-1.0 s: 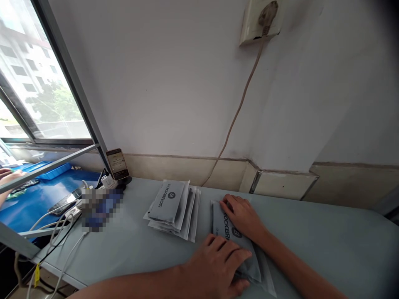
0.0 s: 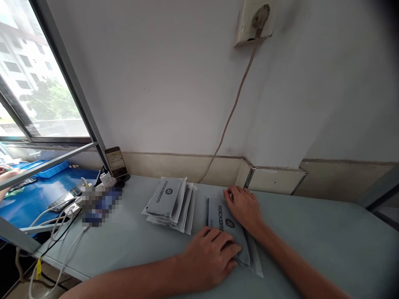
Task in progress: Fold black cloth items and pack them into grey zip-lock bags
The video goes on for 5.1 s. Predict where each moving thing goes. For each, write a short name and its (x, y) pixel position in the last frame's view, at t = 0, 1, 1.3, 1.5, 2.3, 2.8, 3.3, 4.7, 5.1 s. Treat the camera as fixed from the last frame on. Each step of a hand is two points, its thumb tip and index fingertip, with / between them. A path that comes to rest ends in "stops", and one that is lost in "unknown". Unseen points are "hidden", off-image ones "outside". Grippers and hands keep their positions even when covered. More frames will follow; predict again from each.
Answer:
stack of grey zip-lock bags: (170, 205) (184, 209) (186, 215) (188, 221) (199, 198) (202, 202) (205, 201) (204, 218) (205, 219)
grey Rockbros zip-lock bag: (230, 231) (219, 232) (220, 239) (222, 228) hidden hidden hidden hidden hidden
left hand: (240, 267)/(241, 250) (185, 191)/(177, 190) (190, 194)/(180, 184) (191, 199)/(183, 191) (200, 223)/(179, 181) (203, 220)/(192, 190) (206, 225)/(197, 196) (200, 208)/(204, 208) (201, 232)/(201, 194)
right hand: (226, 191)/(227, 196) (210, 214)/(212, 205) (210, 215)/(211, 198) (218, 205)/(223, 193) (204, 212)/(225, 181) (204, 211)/(214, 187) (205, 215)/(212, 192) (210, 204)/(201, 197) (205, 215)/(203, 191)

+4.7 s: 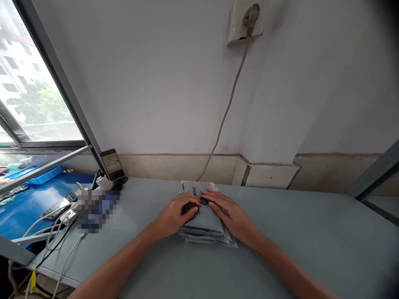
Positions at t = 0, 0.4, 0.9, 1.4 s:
left hand: (199, 208)/(203, 207) (202, 232)/(200, 194) unknown
right hand: (210, 203)/(200, 196) (205, 215)/(202, 191) (205, 224)/(202, 191) (205, 223)/(202, 193)

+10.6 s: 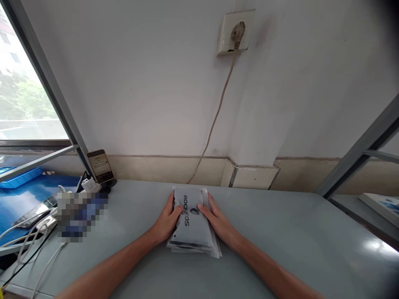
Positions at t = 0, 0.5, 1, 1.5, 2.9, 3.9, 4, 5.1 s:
right hand: (200, 201)/(203, 188) (201, 207)/(204, 190) stops

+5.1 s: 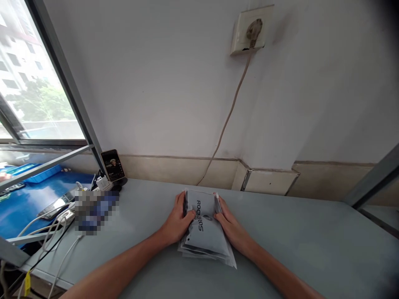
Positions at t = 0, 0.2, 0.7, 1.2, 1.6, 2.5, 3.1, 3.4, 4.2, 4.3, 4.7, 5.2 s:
left hand: (193, 211)/(191, 192) (193, 211)/(191, 192) (192, 210)/(189, 193) (193, 210)/(190, 193) (193, 210)/(190, 193) (192, 210)/(189, 194) (193, 209)/(189, 194) (193, 209)/(189, 194) (193, 209)/(190, 194) (193, 209)/(189, 194) (193, 209)/(189, 193) (188, 200)/(176, 190)
right hand: (214, 211)/(216, 192) (213, 211)/(214, 191) (214, 210)/(213, 192) (214, 210)/(213, 192) (213, 210)/(213, 191) (214, 210)/(214, 192) (215, 210)/(214, 193) (214, 210)/(213, 192) (213, 210)/(213, 191) (214, 210)/(214, 192) (214, 209)/(213, 192) (217, 201)/(215, 208)

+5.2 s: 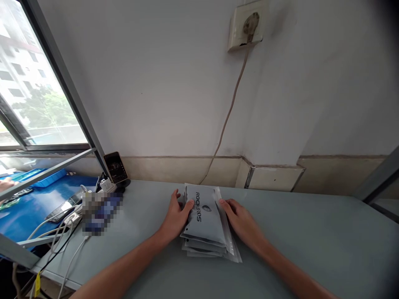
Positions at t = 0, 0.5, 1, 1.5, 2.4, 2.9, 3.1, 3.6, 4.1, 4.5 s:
stack of grey zip-lock bags: (206, 223) (204, 222) (206, 207) (212, 219) (199, 218) (162, 206) (151, 203) (147, 202) stops
grey Rockbros zip-lock bag: hidden hidden hidden hidden hidden hidden hidden (153, 190) (225, 237) (233, 255)
left hand: (191, 199)/(178, 189) (199, 205)/(181, 184) (203, 223)/(190, 191) (204, 226)/(196, 199) (189, 190)/(189, 192) unknown
right hand: (220, 200)/(218, 207) (214, 207)/(211, 196) (213, 220)/(220, 199) unknown

